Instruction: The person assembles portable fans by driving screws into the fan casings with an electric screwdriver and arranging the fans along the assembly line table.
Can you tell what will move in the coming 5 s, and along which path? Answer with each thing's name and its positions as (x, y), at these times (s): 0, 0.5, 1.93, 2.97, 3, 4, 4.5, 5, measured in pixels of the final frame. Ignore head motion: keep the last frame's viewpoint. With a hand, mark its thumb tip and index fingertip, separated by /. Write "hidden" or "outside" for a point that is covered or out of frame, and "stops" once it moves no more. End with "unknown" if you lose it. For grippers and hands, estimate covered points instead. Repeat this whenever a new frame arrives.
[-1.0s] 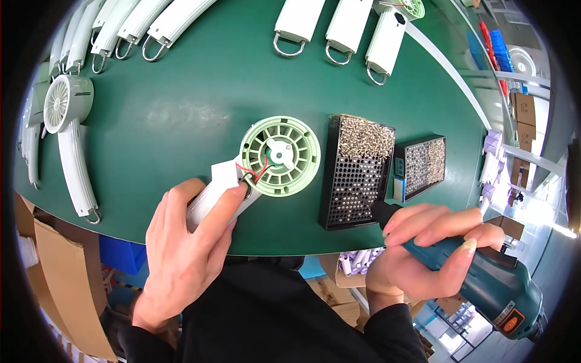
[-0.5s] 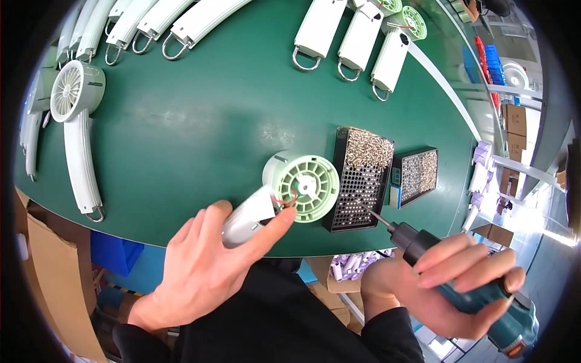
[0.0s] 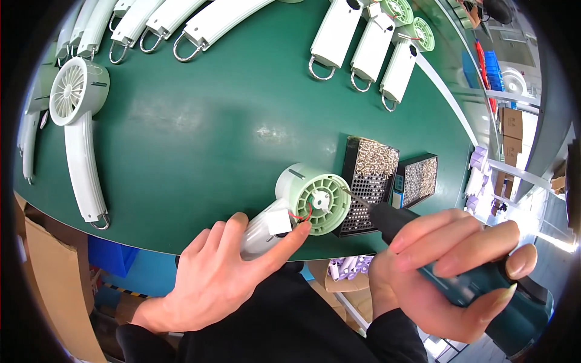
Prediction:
pale green handheld fan with exposed wires: (298, 208) (299, 210) (295, 204) (297, 204) (299, 203) (310, 202) stops
teal electric screwdriver: (463, 277) (455, 268) (461, 259) (469, 265) (469, 269) (440, 311) (456, 292) (447, 276)
left hand: (250, 253)/(300, 227) (252, 254)/(302, 227) (251, 249)/(295, 221) (251, 250)/(295, 220) (252, 248)/(299, 218) (264, 250)/(311, 218) (258, 246)/(314, 215) (258, 243)/(314, 214)
right hand: (500, 320)/(520, 262) (474, 272)/(482, 229) (473, 246)/(470, 234) (485, 261)/(485, 238) (488, 271)/(491, 245) (433, 322)/(450, 282) (464, 306)/(478, 274) (451, 270)/(460, 245)

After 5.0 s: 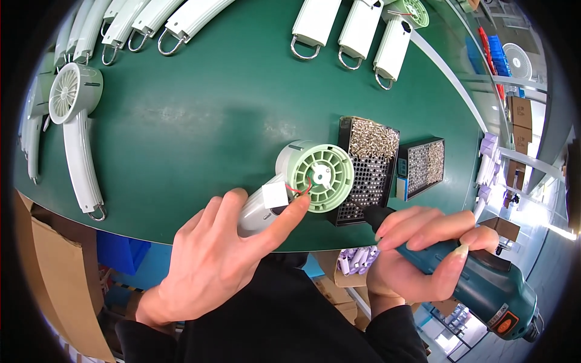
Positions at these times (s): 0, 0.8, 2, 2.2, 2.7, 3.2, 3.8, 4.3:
teal electric screwdriver: (454, 270) (469, 287) (453, 189) (453, 185) (456, 195) (464, 302) (457, 270) (507, 295)
left hand: (247, 233)/(302, 200) (249, 235)/(303, 201) (253, 235)/(279, 185) (253, 236)/(279, 186) (253, 235)/(280, 185) (254, 231)/(298, 199) (260, 229)/(301, 195) (260, 228)/(301, 186)
right hand: (458, 264)/(469, 233) (517, 336)/(550, 269) (525, 180)/(519, 138) (521, 175)/(519, 132) (524, 181)/(527, 140) unknown

